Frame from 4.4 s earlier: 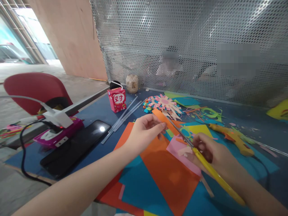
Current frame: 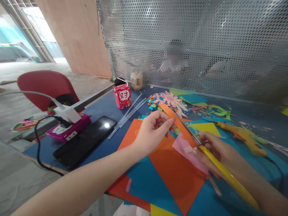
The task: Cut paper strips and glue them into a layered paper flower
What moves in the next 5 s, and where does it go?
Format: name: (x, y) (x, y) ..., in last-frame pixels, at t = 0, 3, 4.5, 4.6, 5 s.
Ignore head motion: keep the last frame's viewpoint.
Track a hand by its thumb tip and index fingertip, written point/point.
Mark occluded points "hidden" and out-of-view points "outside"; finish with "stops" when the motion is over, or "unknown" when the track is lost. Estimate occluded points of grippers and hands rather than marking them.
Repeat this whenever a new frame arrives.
yellow-handled scissors: (203, 149) (195, 132) hidden (218, 129) (210, 136)
orange paper strip: (174, 120) (171, 118) (168, 121) (169, 119) (167, 129)
left hand: (174, 118)/(170, 123) (172, 114)/(165, 116) (173, 120)/(172, 117) (172, 116)/(172, 117) (173, 116)/(173, 119)
right hand: (191, 145)/(199, 149) (176, 136)/(189, 125) unknown

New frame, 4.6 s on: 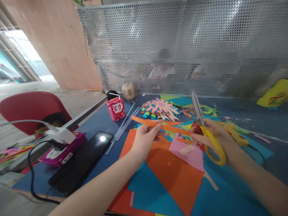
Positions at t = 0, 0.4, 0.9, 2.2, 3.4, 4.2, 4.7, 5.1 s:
yellow-handled scissors: (204, 129) (199, 136) (198, 145) (197, 146) (208, 130) (196, 142) stops
orange paper strip: (162, 126) (161, 136) (164, 124) (164, 138) (182, 138) (168, 116) (168, 119) (168, 119)
left hand: (164, 123)/(164, 123) (164, 123)/(165, 125) (164, 128)/(163, 140) (168, 133)/(169, 146) (177, 142)/(175, 153) (162, 123)/(164, 130) (163, 124)/(163, 134) (163, 124)/(164, 134)
right hand: (187, 134)/(197, 127) (186, 141)/(194, 133) (187, 149)/(193, 143) (187, 151)/(196, 145) (188, 132)/(201, 126) (183, 142)/(191, 139) (184, 146)/(192, 142) (182, 146)/(192, 142)

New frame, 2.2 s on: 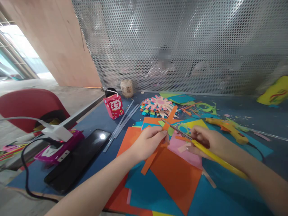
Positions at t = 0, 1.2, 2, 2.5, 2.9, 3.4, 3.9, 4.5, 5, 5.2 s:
yellow-handled scissors: (196, 143) (208, 128) (195, 140) (193, 141) (193, 141) (194, 140) (194, 140) (192, 144) stops
orange paper strip: (162, 136) (180, 135) (167, 114) (167, 116) (166, 117) (166, 116) (161, 118) (162, 117) (162, 121) (160, 121)
left hand: (166, 131)/(167, 144) (175, 140)/(174, 151) (160, 120)/(163, 128) (161, 122)/(161, 131) (161, 122)/(162, 131) (158, 124)/(160, 125) (161, 120)/(156, 122) (160, 122)/(159, 118) (161, 125)/(160, 119) (162, 124)/(159, 119)
right hand: (186, 148)/(195, 143) (187, 130)/(200, 124) (182, 140)/(190, 137) (183, 144)/(191, 140) (181, 144)/(191, 140) (181, 143)/(195, 142) (182, 141)/(192, 140) (181, 147)/(192, 143) (181, 147)/(194, 144) (181, 145)/(195, 144)

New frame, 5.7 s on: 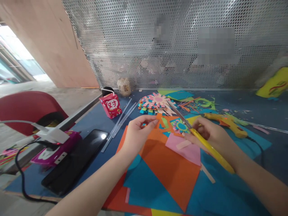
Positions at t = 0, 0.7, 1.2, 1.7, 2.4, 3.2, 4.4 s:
yellow-handled scissors: (194, 133) (190, 141) (190, 144) stops
orange paper strip: (153, 119) (160, 121) (153, 114) (158, 119) stops
left hand: (158, 120)/(157, 120) (164, 124)/(163, 125) (152, 115)/(151, 116) (156, 117)/(155, 122) stops
right hand: (181, 135)/(195, 134) (180, 145)/(187, 139) (179, 144)/(184, 139) (179, 145)/(185, 141) unknown

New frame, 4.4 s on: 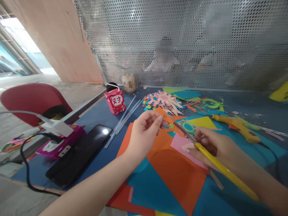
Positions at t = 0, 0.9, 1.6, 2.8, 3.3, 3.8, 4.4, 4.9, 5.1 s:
yellow-handled scissors: (199, 146) hidden (199, 146) (199, 145) (201, 136) (201, 136) (200, 135) stops
orange paper strip: (166, 117) (166, 117) (168, 120) (170, 124) (166, 136) hidden hidden hidden hidden
left hand: (163, 115)/(162, 120) (165, 117)/(164, 123) (167, 119)/(166, 124) (171, 123)/(169, 128) (159, 140)/(160, 139) (167, 132)/(170, 119) (167, 129)/(170, 122) (175, 125)/(176, 115) (172, 121)/(175, 114)

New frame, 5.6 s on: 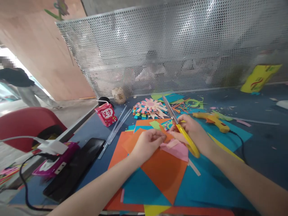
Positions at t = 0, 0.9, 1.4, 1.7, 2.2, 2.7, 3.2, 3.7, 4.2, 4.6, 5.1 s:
yellow-handled scissors: (180, 128) (181, 133) (178, 138) (177, 140) stops
short orange paper piece: (166, 134) (162, 134) (144, 118) (145, 119) (147, 120) (147, 120) (147, 121) (146, 121) (146, 121) (148, 122) (149, 122)
left hand: (166, 137)/(165, 140) (163, 139)/(161, 142) (144, 120)/(144, 125) (146, 121)/(146, 125) (146, 123)/(146, 126) (146, 123)/(146, 126) (146, 123)/(146, 126) (146, 123)/(146, 127) (146, 122)/(146, 128) stops
right hand: (168, 133)/(178, 125) (168, 137)/(176, 127) (167, 142)/(172, 137) (167, 142)/(172, 139) (168, 144)/(173, 138) (167, 144)/(174, 139) (168, 144)/(175, 139) (167, 144)/(175, 139) (168, 145)/(176, 140) stops

